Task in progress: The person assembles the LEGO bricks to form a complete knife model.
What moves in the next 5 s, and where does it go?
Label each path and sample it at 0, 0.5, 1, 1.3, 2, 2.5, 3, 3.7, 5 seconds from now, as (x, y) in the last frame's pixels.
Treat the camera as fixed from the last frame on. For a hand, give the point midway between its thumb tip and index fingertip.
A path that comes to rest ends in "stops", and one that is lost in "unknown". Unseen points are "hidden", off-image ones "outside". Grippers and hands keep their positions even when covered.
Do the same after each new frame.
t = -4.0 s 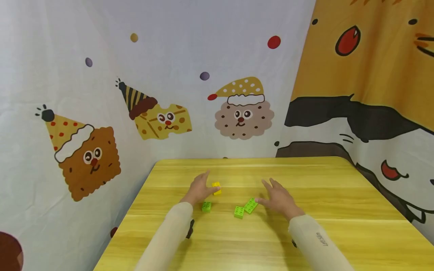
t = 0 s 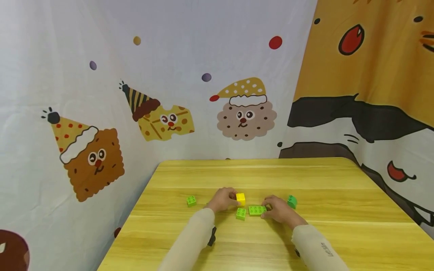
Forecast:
yellow square brick: (241, 199) (245, 204) (247, 207) stops
long lime green brick: (257, 210) (258, 202) (251, 199) (248, 200) stops
left hand: (240, 201) (245, 207) (247, 208) (247, 209) (247, 208) (247, 205) stops
right hand: (263, 213) (263, 204) (257, 201) (254, 203) stops

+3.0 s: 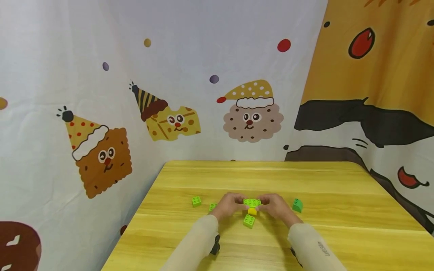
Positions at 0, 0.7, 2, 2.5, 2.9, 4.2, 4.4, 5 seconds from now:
left hand: (251, 204) (251, 205) (251, 205) (251, 205) (244, 196) (194, 194) (195, 197) (196, 201)

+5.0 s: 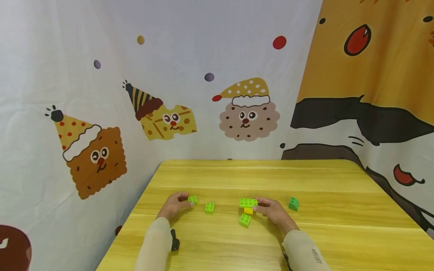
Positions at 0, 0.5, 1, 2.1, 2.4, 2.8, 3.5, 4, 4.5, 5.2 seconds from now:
small lime green square brick: (193, 199) (192, 200) (192, 198) (204, 184) (213, 182) (224, 182) (239, 188) (247, 195) (248, 198) (248, 198)
left hand: (192, 201) (192, 202) (192, 200) (205, 185) (214, 183) (225, 183) (240, 190) (248, 196) (250, 200) (250, 200)

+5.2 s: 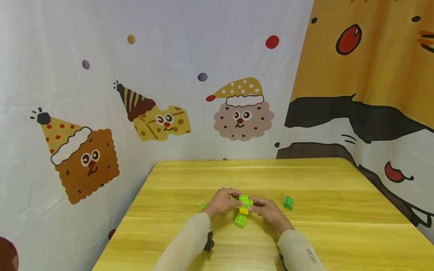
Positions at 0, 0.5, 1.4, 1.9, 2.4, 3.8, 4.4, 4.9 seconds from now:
left hand: (245, 201) (246, 201) (246, 201) (246, 201) (241, 196) (208, 195) (204, 199) (204, 205)

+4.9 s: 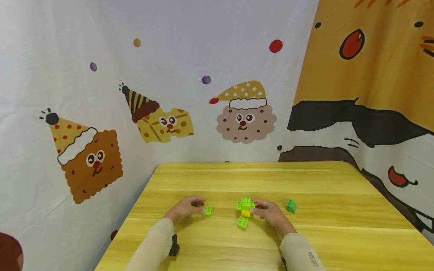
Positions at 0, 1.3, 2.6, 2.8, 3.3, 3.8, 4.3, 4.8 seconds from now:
small lime green square brick: (207, 211) (207, 211) (207, 200) (209, 197) (215, 190) (222, 187) (230, 185) (237, 185)
left hand: (207, 207) (207, 212) (207, 202) (209, 198) (216, 192) (223, 188) (231, 186) (237, 186)

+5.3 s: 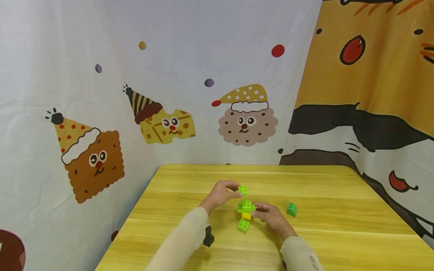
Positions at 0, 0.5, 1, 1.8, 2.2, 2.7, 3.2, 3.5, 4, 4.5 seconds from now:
small lime green square brick: (243, 190) (245, 196) (246, 199) stops
left hand: (244, 191) (246, 197) stops

